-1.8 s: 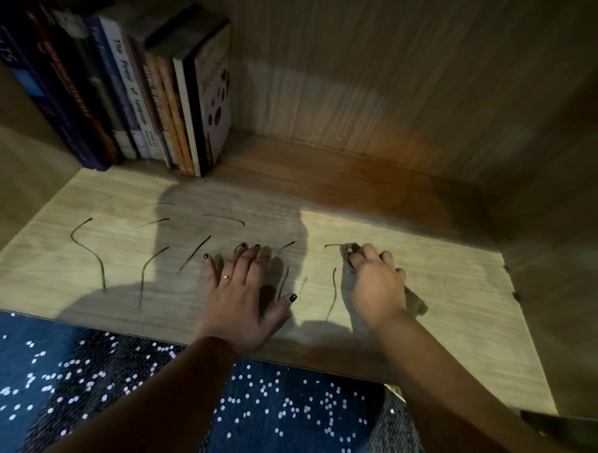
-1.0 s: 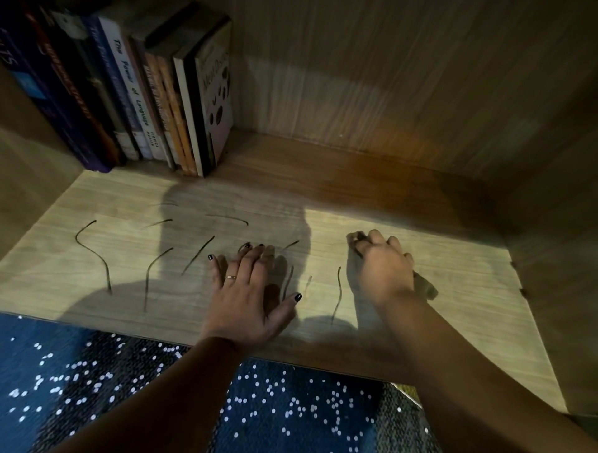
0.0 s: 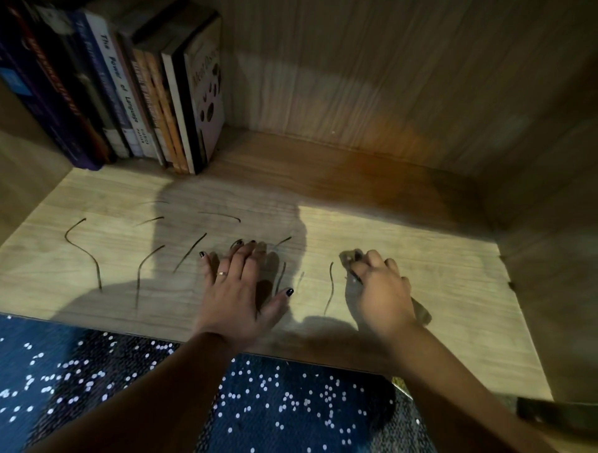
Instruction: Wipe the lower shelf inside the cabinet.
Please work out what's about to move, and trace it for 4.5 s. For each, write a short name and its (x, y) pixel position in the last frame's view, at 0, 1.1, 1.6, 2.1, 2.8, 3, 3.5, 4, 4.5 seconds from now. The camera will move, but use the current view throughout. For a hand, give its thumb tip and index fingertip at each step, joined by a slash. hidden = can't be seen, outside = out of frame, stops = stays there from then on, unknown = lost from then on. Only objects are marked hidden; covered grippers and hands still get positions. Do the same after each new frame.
small dark olive cloth: (353, 260) (337, 268) (336, 263) (334, 302) (331, 304) (329, 316) (335, 248) (323, 325) (336, 369)
left hand: (286, 287)/(258, 261) (286, 287)/(257, 257) (285, 288)/(255, 259) (284, 288)/(255, 260) (285, 287)/(255, 259) (285, 287)/(255, 262) (284, 288)/(255, 262) (278, 292)/(267, 265) (275, 432)/(273, 420)
right hand: (369, 284)/(348, 259) (353, 290)/(331, 272) (351, 285)/(334, 269) (348, 329)/(327, 302) (338, 343)/(324, 315) (349, 363)/(327, 331) (346, 268)/(334, 255) (339, 366)/(317, 320) (341, 332)/(334, 313)

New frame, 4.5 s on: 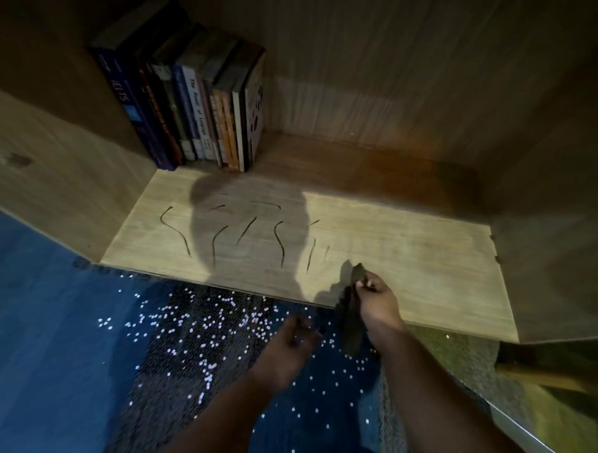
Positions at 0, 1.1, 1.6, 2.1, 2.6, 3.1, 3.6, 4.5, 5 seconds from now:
small dark olive cloth: (353, 308) (359, 308) (335, 263) (331, 246) (330, 269) (326, 231) (320, 253) (320, 243) (315, 277)
left hand: (314, 342)/(313, 335) (269, 259)/(261, 240) (278, 245)/(263, 221) (282, 248)/(264, 223) (278, 247)/(264, 226) stops
right hand: (357, 284)/(352, 272) (359, 307)/(355, 295) (334, 264)/(332, 250) (330, 249)/(327, 244) (325, 271)/(320, 266) (323, 230)/(319, 228) (314, 252)/(308, 247) (317, 243)/(315, 239) (308, 279)/(304, 275)

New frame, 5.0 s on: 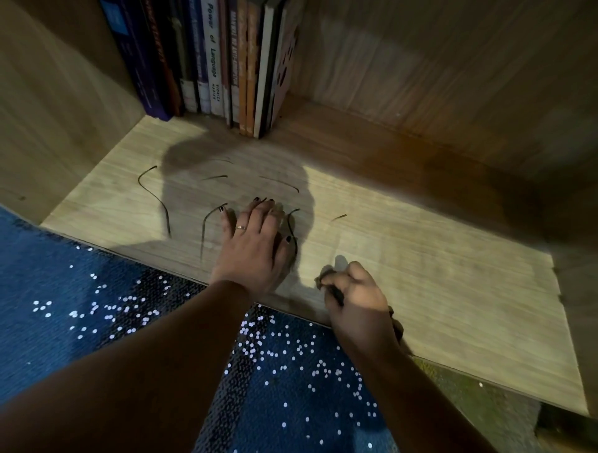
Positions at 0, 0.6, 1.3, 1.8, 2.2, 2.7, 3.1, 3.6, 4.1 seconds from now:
small dark olive cloth: (335, 290) (340, 270) (350, 210) (344, 232) (350, 211) (326, 303) (323, 302) (322, 279) (301, 229)
left hand: (287, 239)/(277, 213) (287, 238)/(277, 208) (286, 239)/(277, 210) (287, 238)/(279, 214) (287, 238)/(278, 210) (286, 239)/(277, 211) (211, 207)/(196, 185) (215, 203)/(189, 178) (219, 207)/(193, 170)
right hand: (326, 291)/(320, 285) (329, 265)/(327, 258) (348, 207)/(344, 205) (338, 230)/(337, 226) (348, 209)/(344, 206) (314, 299)/(306, 291) (321, 304)/(307, 292) (310, 282)/(310, 267) (294, 227)/(288, 222)

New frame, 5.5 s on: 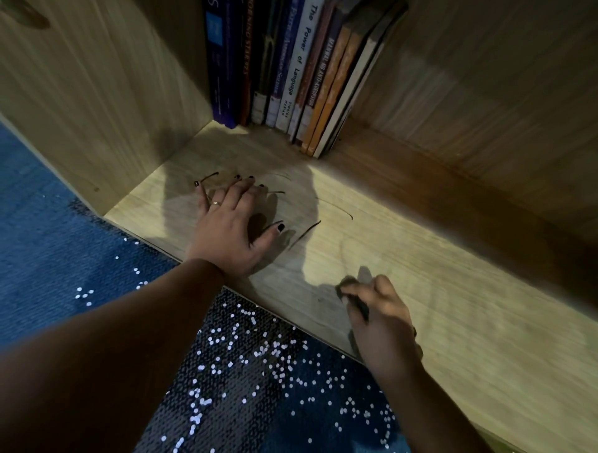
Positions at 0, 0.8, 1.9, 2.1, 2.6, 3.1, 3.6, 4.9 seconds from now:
small dark olive cloth: (358, 301) (355, 263) (353, 236) (355, 205) (348, 227) (340, 204) (347, 209) (342, 222)
right hand: (345, 299)/(338, 287) (345, 257)/(338, 247) (346, 231)/(341, 222) (351, 201)/(347, 195) (339, 221)/(335, 213) (337, 200)/(334, 194) (337, 206)/(329, 201) (337, 218)/(333, 210)

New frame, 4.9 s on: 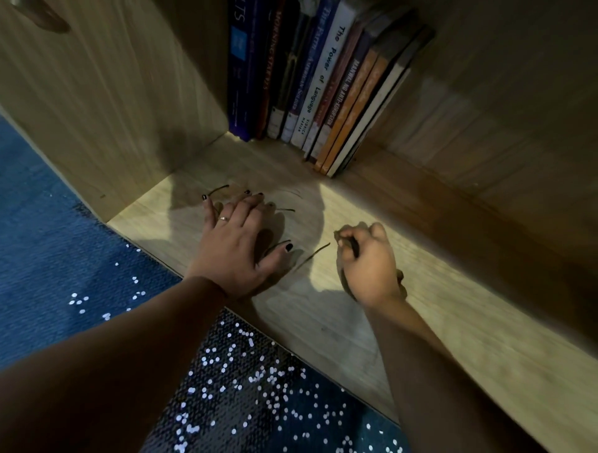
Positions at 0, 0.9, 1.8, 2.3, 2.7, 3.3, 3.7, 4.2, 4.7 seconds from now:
small dark olive cloth: (352, 246) (350, 305) (327, 254) (331, 252) (317, 269) (347, 243) (320, 270) (299, 287) (270, 284)
left hand: (287, 244)/(266, 208) (206, 193)/(190, 167) (216, 202)/(194, 178) (216, 202)/(195, 176) stops
right hand: (347, 241)/(343, 233) (342, 305)/(340, 289) (316, 250)/(314, 241) (317, 250)/(313, 242) (303, 266)/(299, 260) (336, 239)/(337, 233) (308, 268)/(304, 260) (288, 282)/(284, 274) (261, 283)/(254, 270)

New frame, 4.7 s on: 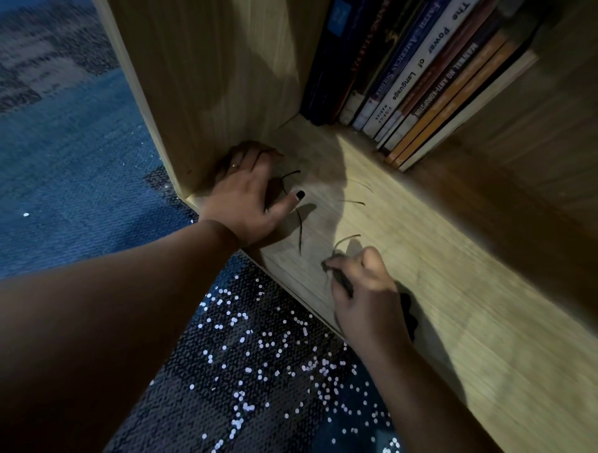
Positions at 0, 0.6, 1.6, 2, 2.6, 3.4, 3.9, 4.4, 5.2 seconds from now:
small dark olive cloth: (342, 279) (341, 301) (349, 264) (351, 278) (371, 233) (352, 263) (348, 235) (340, 291) (341, 280)
left hand: (298, 192)/(274, 157) (298, 191)/(273, 158) (288, 184)/(270, 155) (279, 182)/(264, 154) (283, 183)/(269, 156) stops
right hand: (332, 276)/(326, 263) (325, 293)/(323, 281) (338, 259)/(333, 247) (341, 271)/(334, 259) (365, 234)/(357, 224) (340, 258)/(336, 247) (341, 233)/(333, 224) (328, 285)/(323, 273) (334, 278)/(337, 255)

